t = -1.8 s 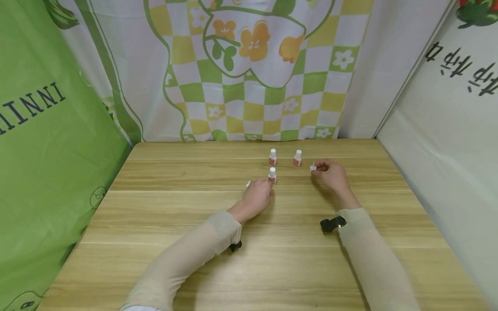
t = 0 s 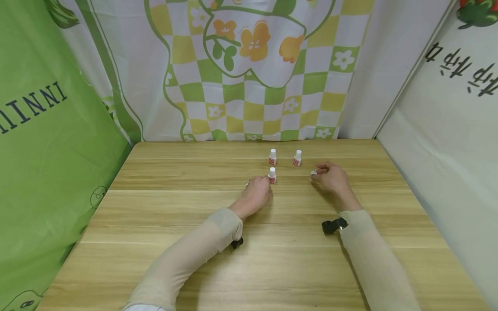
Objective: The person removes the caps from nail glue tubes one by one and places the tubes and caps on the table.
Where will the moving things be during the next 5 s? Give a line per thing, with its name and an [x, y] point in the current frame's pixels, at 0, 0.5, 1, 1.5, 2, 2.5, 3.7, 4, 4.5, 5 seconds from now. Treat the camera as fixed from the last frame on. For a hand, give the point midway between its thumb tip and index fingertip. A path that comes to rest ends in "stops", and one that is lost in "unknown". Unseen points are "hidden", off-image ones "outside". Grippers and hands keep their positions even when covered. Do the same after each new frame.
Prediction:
right hand: [317, 170] [317, 165] [317, 159] [314, 157] [311, 158] [309, 159] [304, 161] [303, 162] [302, 163] [299, 166]

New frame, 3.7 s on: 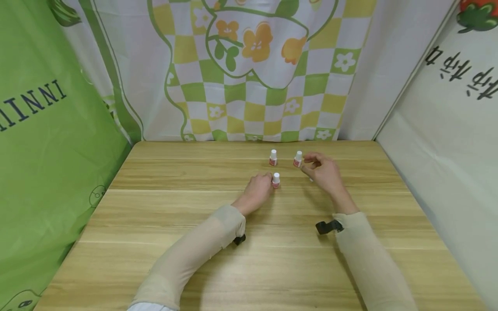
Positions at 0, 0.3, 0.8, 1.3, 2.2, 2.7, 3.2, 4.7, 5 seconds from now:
right hand: [305, 162] [304, 163] [303, 164] [299, 167] [292, 173] [289, 175] [283, 179] stops

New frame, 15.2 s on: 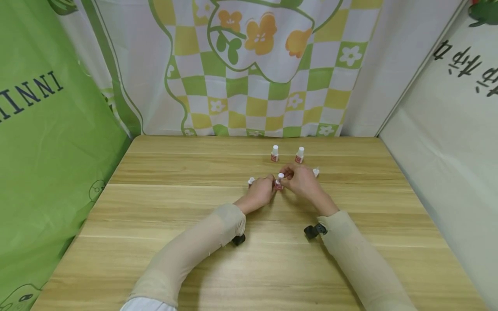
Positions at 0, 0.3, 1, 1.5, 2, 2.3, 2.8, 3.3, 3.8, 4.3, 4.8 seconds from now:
white brush cap: [281, 176] [281, 176] [281, 176] [282, 174] [283, 172] [284, 170] [286, 168] [288, 166] [294, 164] [299, 159] [304, 158]
left hand: [278, 185] [278, 185] [279, 185] [279, 185] [278, 186] [278, 186] [277, 187] [276, 191] [274, 198] [266, 202] [254, 201]
right hand: [283, 177] [283, 177] [284, 177] [285, 174] [286, 171] [287, 169] [288, 167] [289, 165] [296, 163] [301, 159] [308, 157]

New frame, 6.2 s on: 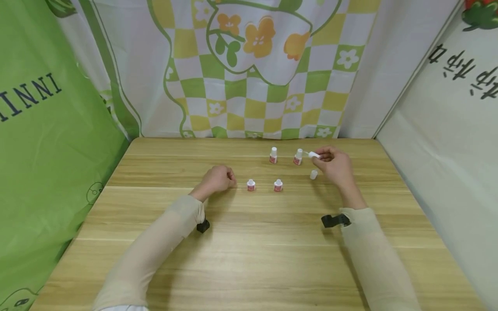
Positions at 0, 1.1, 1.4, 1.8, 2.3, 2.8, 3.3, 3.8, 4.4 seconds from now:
white brush cap: [314, 155] [322, 155] [324, 155] [326, 155] [328, 159] [329, 164] [329, 169] [328, 174] [327, 174]
left hand: [237, 182] [246, 172] [248, 170] [251, 168] [252, 164] [256, 164] [258, 163] stops
right hand: [317, 156] [325, 154] [327, 155] [329, 156] [329, 159] [330, 164] [331, 170] stops

